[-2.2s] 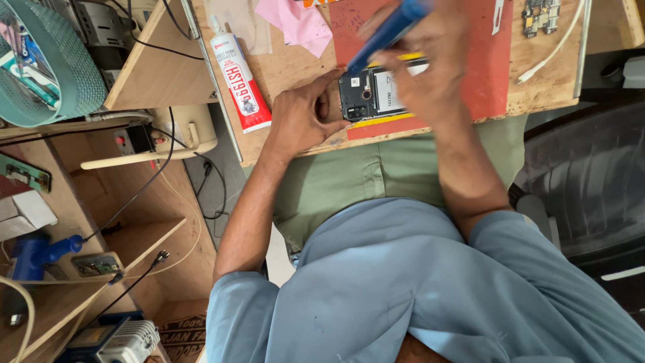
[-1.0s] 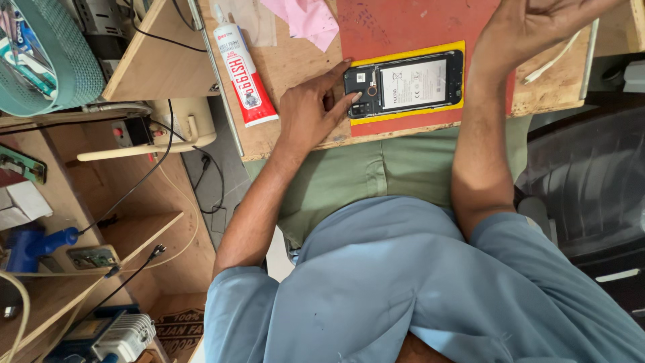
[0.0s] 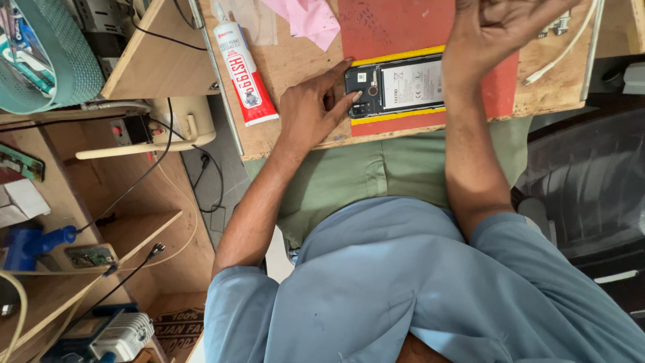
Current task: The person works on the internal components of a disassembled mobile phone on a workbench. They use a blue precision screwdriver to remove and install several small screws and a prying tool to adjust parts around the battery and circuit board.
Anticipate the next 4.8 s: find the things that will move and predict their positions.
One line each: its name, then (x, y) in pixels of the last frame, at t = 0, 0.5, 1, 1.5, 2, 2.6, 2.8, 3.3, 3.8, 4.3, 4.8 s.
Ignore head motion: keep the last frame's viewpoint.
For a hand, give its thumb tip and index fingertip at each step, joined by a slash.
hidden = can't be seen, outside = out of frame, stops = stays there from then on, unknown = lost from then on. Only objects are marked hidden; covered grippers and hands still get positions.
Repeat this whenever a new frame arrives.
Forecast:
blue precision screwdriver: hidden (403, 23) (412, 15) (417, 16) (419, 14) (422, 16) (421, 16) (421, 16) (421, 44) (357, 83) (378, 77)
left hand: (355, 97)/(346, 58) (361, 55)/(355, 32) (367, 48)/(361, 43) (366, 49)/(358, 44) (364, 48)/(359, 43) (367, 53)/(360, 48) (368, 54)/(359, 49) (372, 65)/(366, 38) (352, 79)/(347, 43) (350, 98)/(345, 60) (352, 103)/(348, 59)
right hand: outside (430, 9)/outside (429, 8)/outside (421, 20)/outside (432, 23)/outside (442, 16)/outside (441, 16)/outside (439, 20)/outside (429, 51)/outside (348, 99)/(367, 52) (366, 93)/(400, 46)

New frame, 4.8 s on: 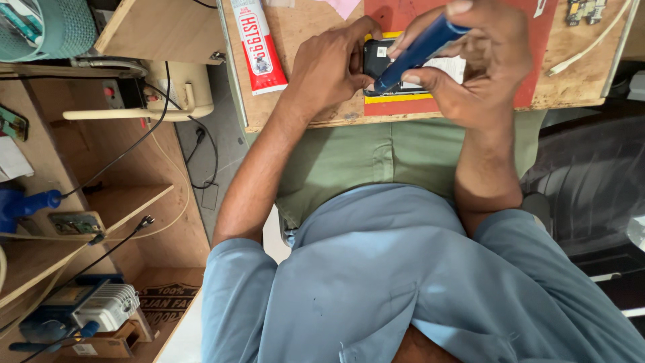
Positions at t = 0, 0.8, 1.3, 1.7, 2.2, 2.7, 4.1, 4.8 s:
blue precision screwdriver: (418, 52) (428, 56) (414, 60) (404, 64) (386, 87) (381, 103) (426, 79) (424, 58)
left hand: (372, 85)/(374, 36) (374, 86)/(372, 38) (375, 85)/(371, 38) (373, 84)/(371, 39) (370, 79)/(372, 41) (373, 84)/(374, 40) (383, 94)/(393, 30) (385, 79)/(392, 24)
right hand: (400, 71)/(451, 17) (407, 77)/(470, 20) (397, 75)/(451, 24) (391, 77)/(432, 30) (373, 91)/(394, 73) (378, 105)/(378, 107) (401, 93)/(440, 64) (408, 76)/(459, 30)

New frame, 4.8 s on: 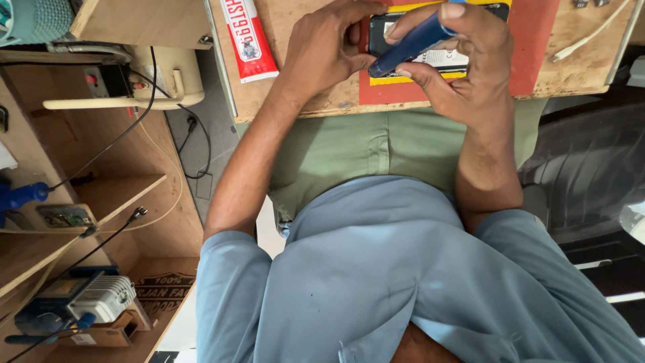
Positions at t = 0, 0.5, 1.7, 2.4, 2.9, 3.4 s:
blue precision screwdriver: (411, 44) (402, 59) (388, 75) (404, 59) (510, 20) hidden
left hand: (374, 67)/(380, 7) (374, 67)/(381, 6) (372, 66)/(380, 8) (368, 63)/(380, 9) (380, 94)/outside (379, 81)/(379, 7)
right hand: (396, 64)/(447, 13) (384, 76)/(418, 46) (388, 74)/(390, 82) (409, 67)/(440, 43) outside (565, 2)/(566, 17)

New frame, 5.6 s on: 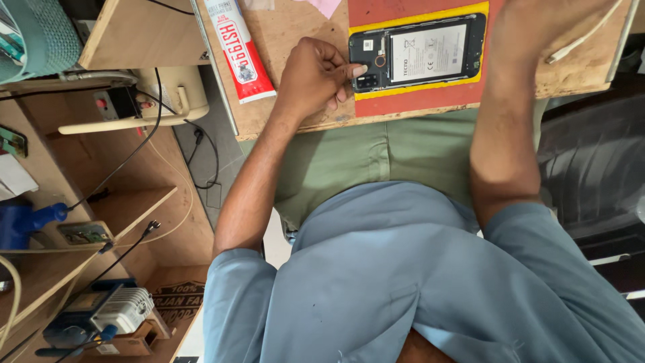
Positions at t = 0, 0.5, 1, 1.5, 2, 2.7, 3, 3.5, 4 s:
blue precision screwdriver: hidden hidden outside (413, 10) (428, 20) (435, 24) (438, 23) (423, 31) (375, 59)
left hand: (362, 67)/(345, 81) (357, 52)/(340, 72) (348, 48)/(337, 15) (353, 48)/(348, 35) (357, 60)/(354, 54) (359, 64)/(356, 59) (345, 56)/(352, 45) (318, 57)/(343, 20) (360, 95)/(356, 13)

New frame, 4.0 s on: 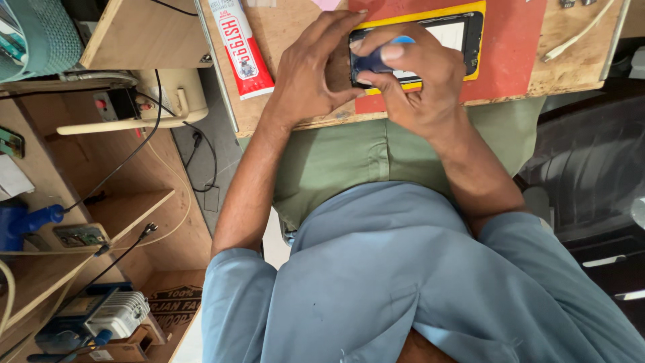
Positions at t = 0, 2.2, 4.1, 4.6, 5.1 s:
blue precision screwdriver: (381, 57) (512, 49) hidden hidden outside
left hand: (363, 95)/(361, 13) (359, 94)/(368, 28) (357, 9)/outside outside (419, 18)/(401, 12)
right hand: (360, 65)/(397, 40) (526, 3)/outside unknown

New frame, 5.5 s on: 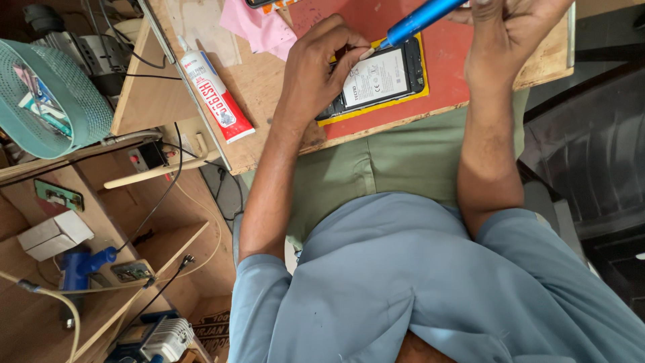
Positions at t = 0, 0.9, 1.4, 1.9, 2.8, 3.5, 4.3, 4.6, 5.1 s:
blue precision screwdriver: (425, 16) (424, 20) (458, 10) (454, 18) (441, 23) (438, 24) (429, 25) (427, 25) (365, 27)
left hand: (365, 52)/(359, 45) (375, 58)/(362, 50) (391, 84)/(390, 40) (405, 106)/(414, 63) (407, 105)/(414, 64) (406, 105)/(413, 65) (413, 105)/(415, 66) (414, 102)/(415, 68) (404, 128)/(407, 83)
right hand: outside (472, 2)/outside outside (517, 1)/outside (455, 32)/(504, 3) (455, 38)/(495, 13) (458, 29)/(471, 14) (457, 27)/(478, 16) (399, 20)/outside

